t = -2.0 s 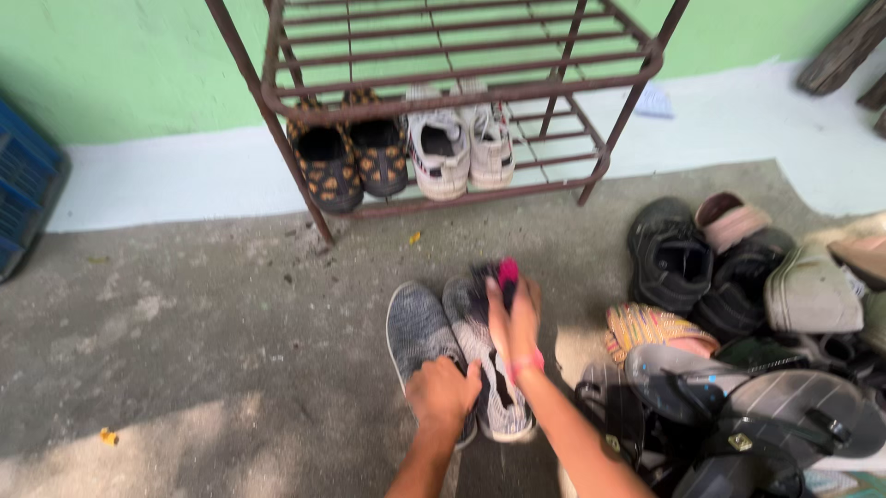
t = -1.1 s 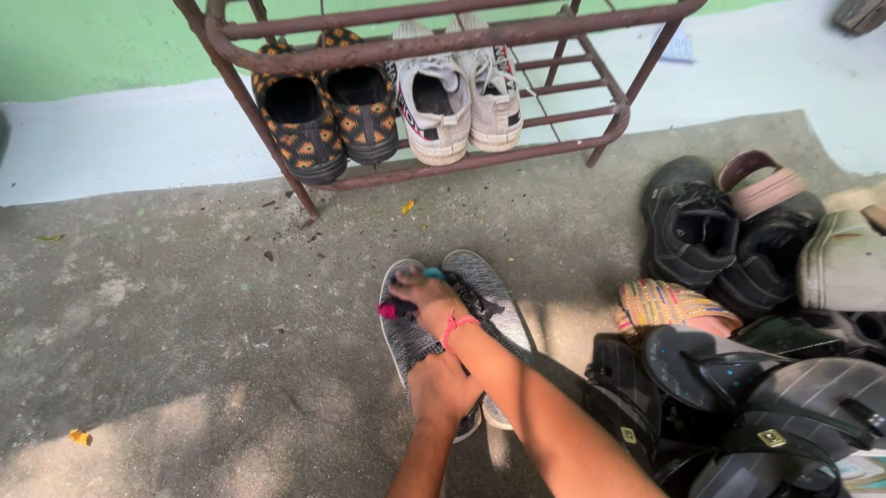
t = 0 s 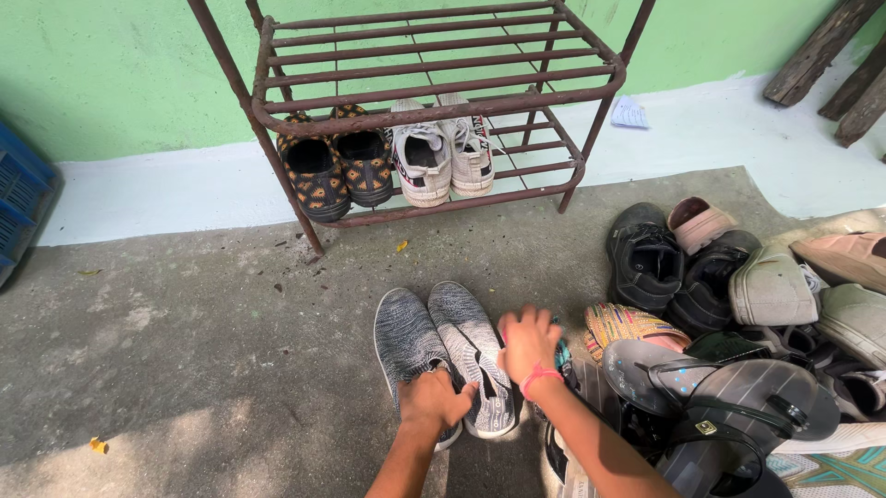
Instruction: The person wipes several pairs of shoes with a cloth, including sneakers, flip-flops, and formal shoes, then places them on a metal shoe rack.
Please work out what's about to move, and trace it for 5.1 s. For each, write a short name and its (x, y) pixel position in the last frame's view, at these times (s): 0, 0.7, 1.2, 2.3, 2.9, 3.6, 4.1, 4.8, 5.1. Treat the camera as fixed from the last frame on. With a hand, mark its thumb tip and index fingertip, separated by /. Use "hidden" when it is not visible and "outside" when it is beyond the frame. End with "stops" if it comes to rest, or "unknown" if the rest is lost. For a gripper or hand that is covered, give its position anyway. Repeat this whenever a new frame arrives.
dark patterned cloth with pink and teal patches: (558, 354) (541, 337) stops
gray knit slip-on sneaker: (411, 354) (408, 337) (405, 242) (415, 116) (416, 120) (416, 110) (413, 107) (417, 122) (417, 122)
gray knit slip-on sneaker: (472, 357) (469, 345) (482, 250) (470, 128) (467, 118) (465, 108) (461, 104) (471, 114) (471, 114)
left hand: (475, 385)/(440, 381) (440, 384)/(447, 380) (447, 315)/(449, 291) (430, 158)/(428, 134) (441, 189)/(389, 127) (440, 143)/(413, 134) (430, 161)/(386, 120) (543, 306)/(525, 259) (605, 360)/(594, 311)
right hand: (504, 357)/(508, 321) (496, 373)/(492, 350) (506, 289)/(499, 262) (485, 110)/(496, 119) (447, 175)/(487, 113) (456, 153)/(475, 120) (464, 180)/(502, 114) (554, 310)/(537, 258) (616, 351)/(590, 314)

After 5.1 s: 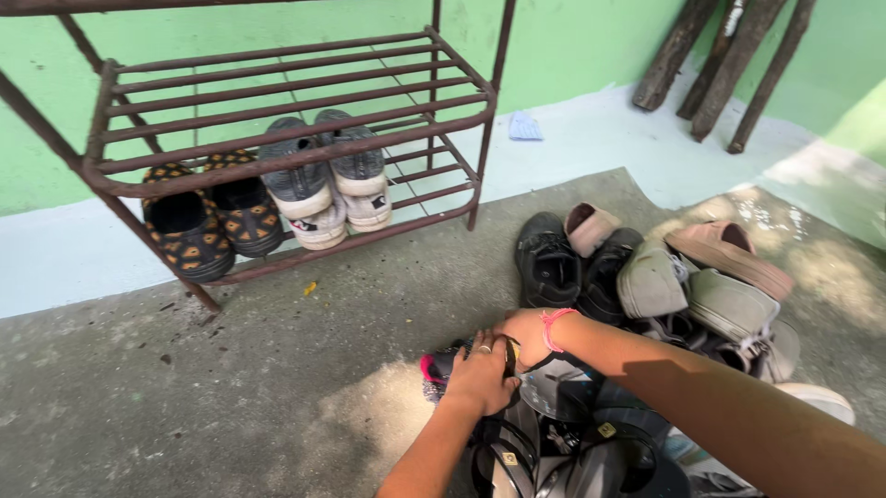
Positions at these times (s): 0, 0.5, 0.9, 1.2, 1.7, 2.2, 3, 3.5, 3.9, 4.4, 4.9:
black strapped sandal with gold emblem: (505, 454) (505, 461) (510, 485) (505, 495) (464, 489) (412, 444) (284, 466) (294, 461) (283, 460) (292, 456) (292, 456)
black strapped sandal with gold emblem: (616, 422) (616, 422) (616, 422) (616, 422) (616, 422) (616, 422) (616, 422) (616, 422) (616, 422) (616, 422) outside
dark gray flip-flop: (598, 473) (598, 473) (598, 473) (587, 494) outside (530, 478) (343, 447) (361, 434) (354, 430) stops
left hand: (515, 383)/(499, 334) (532, 417)/(504, 370) (513, 485)/(501, 419) (478, 494)/(500, 420) (460, 448)/(483, 436) (389, 422)/(416, 404) (276, 431)/(300, 409) (280, 420)/(292, 400) (273, 422)/(279, 403) (453, 450)/(443, 389) outside/(496, 475)
right hand: (524, 371)/(498, 337) (524, 390)/(497, 355) (518, 415)/(502, 370) (551, 495)/(548, 456) outside/(528, 462) (507, 436)/(484, 397) (353, 398)/(358, 388) (359, 384)/(369, 361) (358, 389)/(360, 369) (457, 409)/(457, 390) (507, 447)/(490, 428)

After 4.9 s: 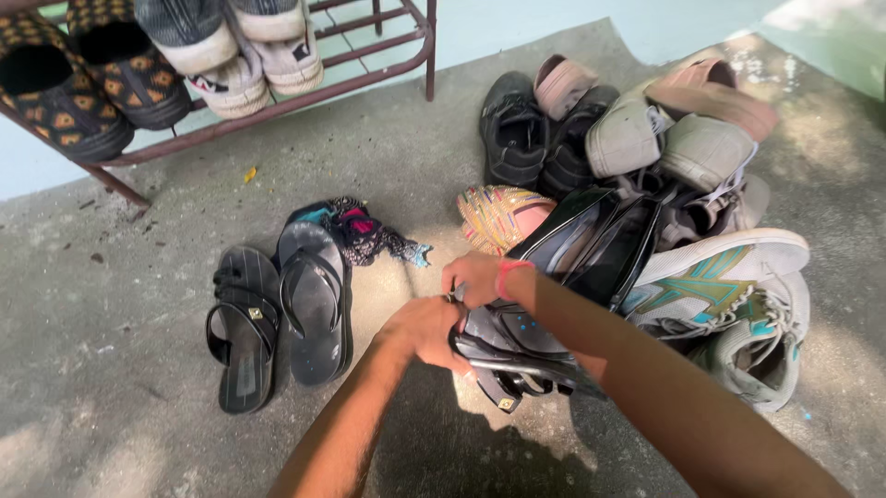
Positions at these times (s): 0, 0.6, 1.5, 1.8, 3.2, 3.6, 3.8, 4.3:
dark patterned cloth with pink and teal patches: (360, 230) (360, 230) (360, 230) (339, 223) (278, 306) (285, 342) (348, 327) (353, 286)
black strapped sandal with gold emblem: (245, 329) (245, 329) (178, 335) (173, 339) (171, 335) (181, 326) (193, 319) (237, 313)
black strapped sandal with gold emblem: (519, 371) (370, 310) (208, 239) stops
left hand: (465, 377)/(454, 332) (336, 296)/(334, 279) (170, 381)/(174, 395) (133, 334)/(125, 331) (206, 308)/(176, 289) (222, 319)/(206, 304) (235, 298)/(215, 291) (251, 263)/(246, 267)
right hand: (467, 309)/(452, 293) (419, 221)/(418, 224) (309, 267)/(294, 236) (350, 252)/(339, 208) (263, 245)/(277, 245) (274, 275)/(277, 245) (333, 280)/(338, 278) (356, 232)/(361, 226)

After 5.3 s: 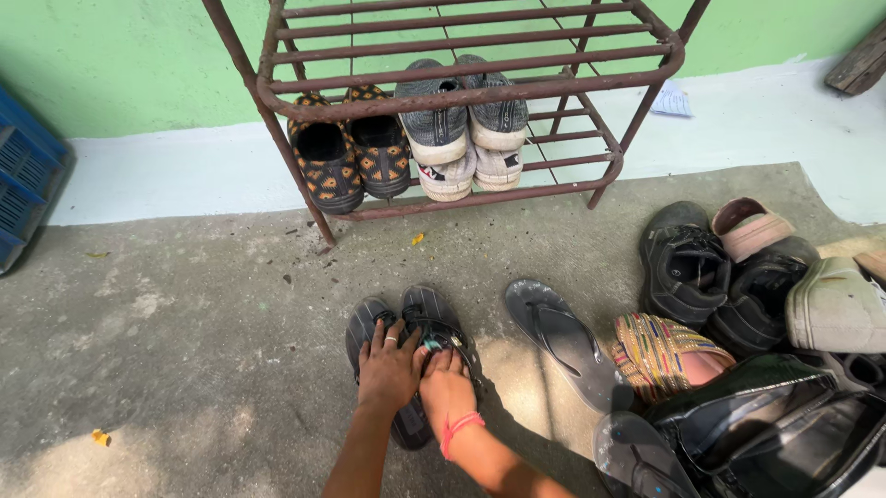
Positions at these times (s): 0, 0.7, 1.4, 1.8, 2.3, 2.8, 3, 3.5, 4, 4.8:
dark patterned cloth with pink and teal patches: (440, 346) (440, 346) (439, 342) (441, 353) (451, 454) (482, 325) (469, 328) (440, 338) (448, 360) (451, 358)
left hand: (424, 348)/(416, 328) (426, 349)/(418, 326) (425, 348)/(419, 328) (425, 346)/(421, 335) (425, 380)/(429, 335) (421, 384)/(429, 344) (437, 384)/(429, 350) stops
right hand: (434, 376)/(439, 355) (429, 367)/(435, 352) (432, 374)/(434, 352) (440, 402)/(440, 393) (455, 426)/(461, 422) (491, 301)/(498, 305) (475, 312)/(477, 294) (454, 352)/(434, 336) (460, 359)/(448, 347) (461, 356)/(451, 340)

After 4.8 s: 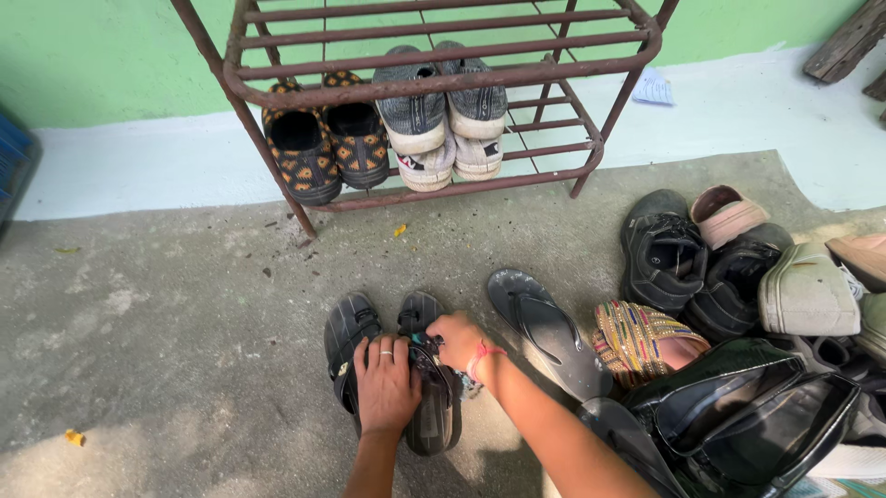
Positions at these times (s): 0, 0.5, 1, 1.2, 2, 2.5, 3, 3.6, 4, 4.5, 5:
dark patterned cloth with pink and teal patches: (432, 349) (426, 325) (417, 319) (426, 314) (427, 306) (426, 304) (457, 328) (429, 365) (421, 339) stops
left hand: (417, 370)/(405, 339) (416, 372)/(406, 344) (415, 378)/(405, 347) (411, 381)/(402, 346) (402, 358)/(395, 335) (405, 357)/(398, 331) (409, 356)/(393, 336) (397, 340)/(374, 333) (391, 335)/(383, 318) (392, 331)/(384, 319) (393, 336)/(387, 326)
right hand: (442, 346)/(432, 331) (423, 331)/(414, 314) (433, 323)/(415, 299) (441, 311)/(432, 283) (442, 329)/(426, 318) (442, 312)/(425, 296) (469, 321)/(455, 307) (417, 411)/(415, 378) (401, 357)/(402, 328) (400, 388)/(405, 354) (401, 382)/(405, 355)

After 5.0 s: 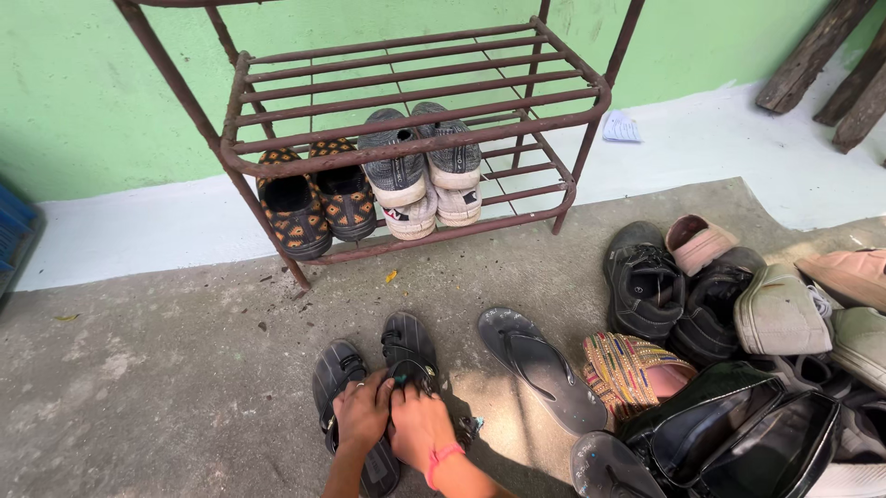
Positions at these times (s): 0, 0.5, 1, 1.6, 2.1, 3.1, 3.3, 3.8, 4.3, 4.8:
dark patterned cloth with pink and teal patches: (415, 382) (412, 368) (409, 369) (402, 385) (406, 419) (399, 433) (400, 411) (401, 421) (405, 407) (398, 426)
black strapped sandal with gold emblem: (346, 412) (345, 414) (338, 410) (348, 427) (372, 401) stops
left hand: (389, 381)/(384, 372) (404, 412)/(379, 385) (391, 408)/(376, 390) (352, 381)/(344, 374) (354, 387)/(356, 369) (370, 387)/(370, 369) (364, 392)/(369, 373) (369, 391)/(367, 369) (371, 392)/(361, 370) (373, 385)/(358, 365)
right hand: (398, 427)/(401, 400) (408, 367)/(413, 355) (410, 361)/(418, 351) (417, 373)/(420, 359) (377, 442)/(379, 409) (394, 470)/(385, 442) (381, 454)/(374, 423) (385, 459)/(377, 433) (372, 418)/(369, 392) (403, 480)/(388, 455)

